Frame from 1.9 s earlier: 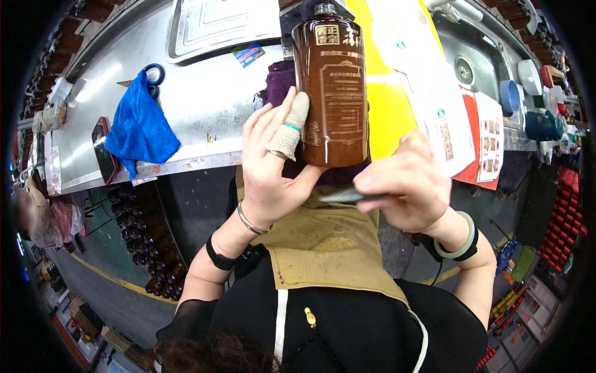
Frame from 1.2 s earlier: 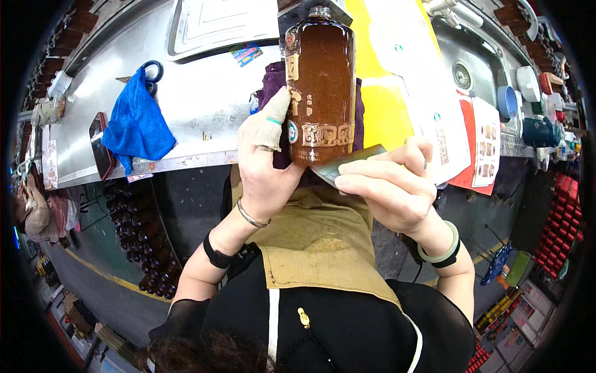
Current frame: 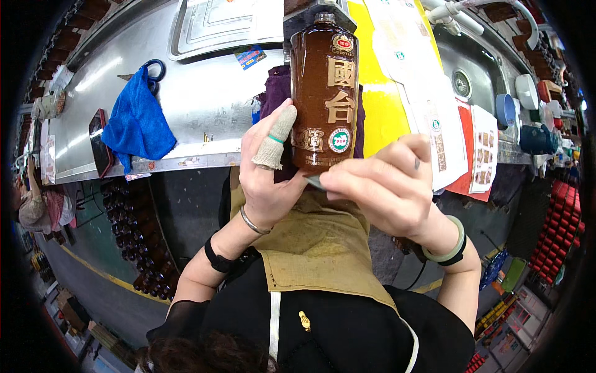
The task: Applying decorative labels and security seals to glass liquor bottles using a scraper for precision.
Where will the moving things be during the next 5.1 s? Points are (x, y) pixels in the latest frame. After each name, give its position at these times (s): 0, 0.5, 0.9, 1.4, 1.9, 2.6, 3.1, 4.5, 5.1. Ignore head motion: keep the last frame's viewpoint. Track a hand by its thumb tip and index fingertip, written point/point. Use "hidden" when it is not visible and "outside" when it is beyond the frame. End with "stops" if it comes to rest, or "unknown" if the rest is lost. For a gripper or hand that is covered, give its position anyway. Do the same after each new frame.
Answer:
brown glass liquor bottle with gold labels: (324, 96) (324, 92) (325, 94) (324, 95) (325, 95) (325, 110) (315, 129) (384, 242) (391, 241)
dark green scraper: (319, 182) (305, 158) (325, 101) (330, 159) (329, 198) (411, 174) (441, 196) hidden hidden
left hand: (311, 158)/(293, 111) (309, 154)/(285, 104) (311, 157)/(288, 103) (303, 148)/(288, 102) (316, 165)/(286, 98) (347, 243)/(211, 20) (328, 103)/(325, 84) (254, 119)/(262, 80) (245, 115)/(240, 65)
right hand: (338, 193)/(332, 181) (321, 179)/(307, 180) (355, 119)/(336, 105) (352, 177)/(336, 161) (350, 200)/(341, 192) (412, 179)/(422, 164) (412, 199)/(420, 179) (386, 247)/(386, 249) (403, 230)/(402, 227)

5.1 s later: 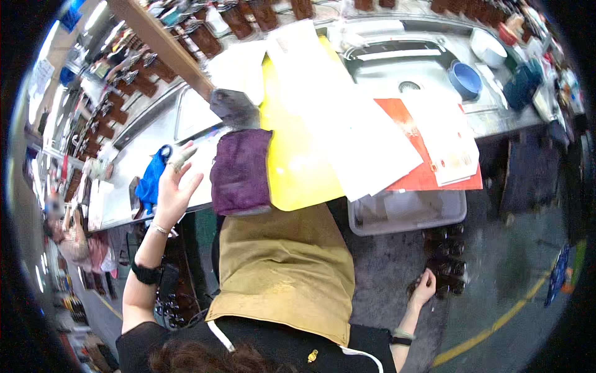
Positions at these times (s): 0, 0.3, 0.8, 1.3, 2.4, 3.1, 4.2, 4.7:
brown glass liquor bottle: hidden hidden (205, 46) (157, 86) (213, 181) (233, 153) stops
dark green scraper: hidden hidden hidden (361, 203) hidden hidden (232, 94) (234, 100)
left hand: (199, 176)/(191, 147) (175, 113)/(167, 102) (213, 38)/(190, 38) (151, 77)/(138, 79) (188, 153)/(219, 152) (218, 127)/(226, 123) (246, 190)/(223, 146) (246, 185)/(214, 141)
right hand: (426, 271)/(425, 269) (423, 225)/(419, 224) (379, 181)/(378, 182) (347, 185)/(348, 182) (215, 212)/(230, 154) (228, 168)/(254, 130) (232, 96)/(226, 91) (231, 101)/(229, 98)

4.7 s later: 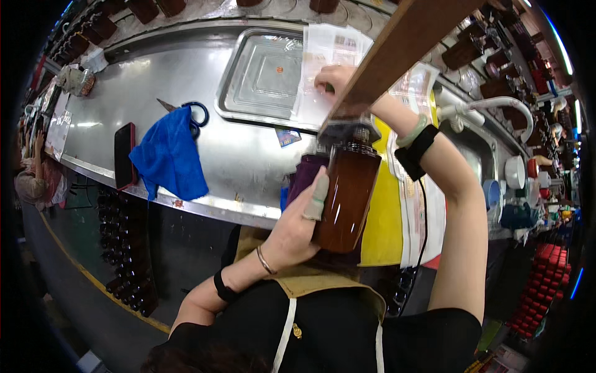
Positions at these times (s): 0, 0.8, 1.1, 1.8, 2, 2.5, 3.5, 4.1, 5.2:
brown glass liquor bottle: (347, 197) (342, 190) (337, 190) (344, 190) (346, 195) (345, 184) (343, 190) stops
dark green scraper: (329, 88) hidden hidden (466, 158) (442, 204) (419, 194) (384, 181) stops
clear decal label with gold text: hidden (462, 142) (454, 153) (430, 131) (392, 145) (354, 189) (347, 190) stops
left hand: (337, 226)/(332, 170) (325, 225)/(319, 174) (322, 225)/(316, 176) (336, 237)/(320, 172) (323, 232)/(304, 162) (349, 206)/(325, 155) (348, 237)/(316, 167) (345, 231)/(316, 169) (347, 231)/(317, 170)
right hand: (325, 87)/(323, 81) (482, 136)/(481, 133) (458, 155)/(458, 153) (452, 139)/(450, 131) (422, 175)/(416, 166) (351, 249)/(348, 237) (356, 160)/(366, 139) stops

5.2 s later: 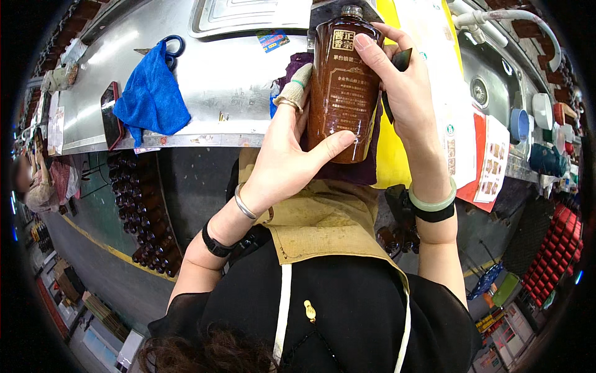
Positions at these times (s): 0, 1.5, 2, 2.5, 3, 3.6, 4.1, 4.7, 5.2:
left hand: (353, 138)/(308, 67) (346, 144)/(303, 76) (357, 167)/(302, 74) (340, 140)/(297, 73) (339, 137)/(299, 72) (347, 153)/(298, 72) (350, 143)/(301, 74) (349, 138)/(303, 75) (350, 138)/(304, 75)

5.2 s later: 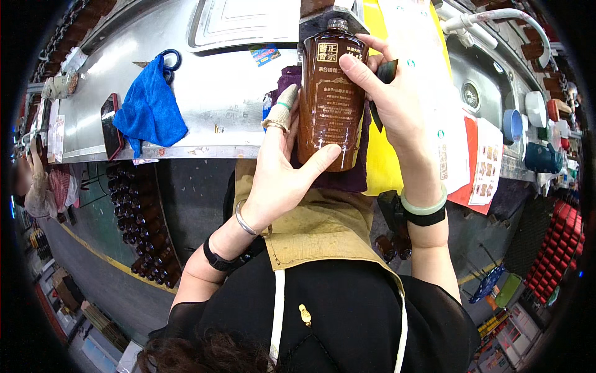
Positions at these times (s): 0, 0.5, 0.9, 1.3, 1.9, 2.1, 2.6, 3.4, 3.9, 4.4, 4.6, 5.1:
dark green scraper: (382, 88) (381, 94) (325, 104) (323, 189) (332, 176) (366, 63) (376, 43) (338, 126) (315, 153) (293, 179) (358, 35) (326, 112)
clear decal label with gold text: (334, 98) (337, 96) (334, 106) (337, 99) (354, 101) (351, 101) (353, 100) (336, 95) (338, 99) (337, 100) (333, 99) (340, 98)
left hand: (339, 148)/(294, 88) (338, 147)/(295, 87) (338, 150)/(295, 88) (328, 188)/(285, 92) (328, 148)/(303, 88) (332, 153)/(293, 85) (323, 151)/(299, 91) (309, 151)/(306, 100) (311, 152)/(293, 95) (316, 153)/(294, 100) (313, 153)/(288, 95) (311, 156)/(297, 101)

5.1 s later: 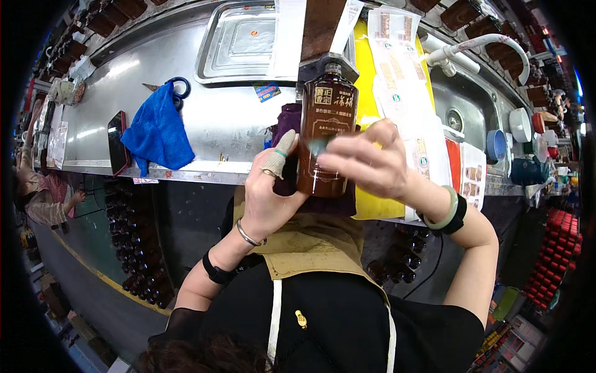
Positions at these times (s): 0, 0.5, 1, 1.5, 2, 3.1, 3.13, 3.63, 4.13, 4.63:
dark green scraper: (319, 146) (306, 160) (293, 175) (357, 108) (354, 203) (349, 105) (367, 78) (426, 155) (432, 138) hidden
left hand: (306, 184)/(294, 136) (303, 182)/(282, 126) (297, 184)/(291, 138) (321, 205)/(301, 130) (305, 236)/(320, 177) (307, 189)/(293, 135) (311, 189)/(293, 134) (320, 186)/(300, 128) (321, 185)/(298, 128) (307, 179)/(299, 128)
right hand: (343, 150)/(329, 147) (322, 197)/(308, 188) (317, 171)/(306, 159) (355, 123)/(357, 107) (356, 206)/(361, 196) (345, 145)/(340, 134) (361, 111)/(362, 97) (398, 146)/(412, 143) (410, 130)/(420, 135) (474, 157)/(478, 151)

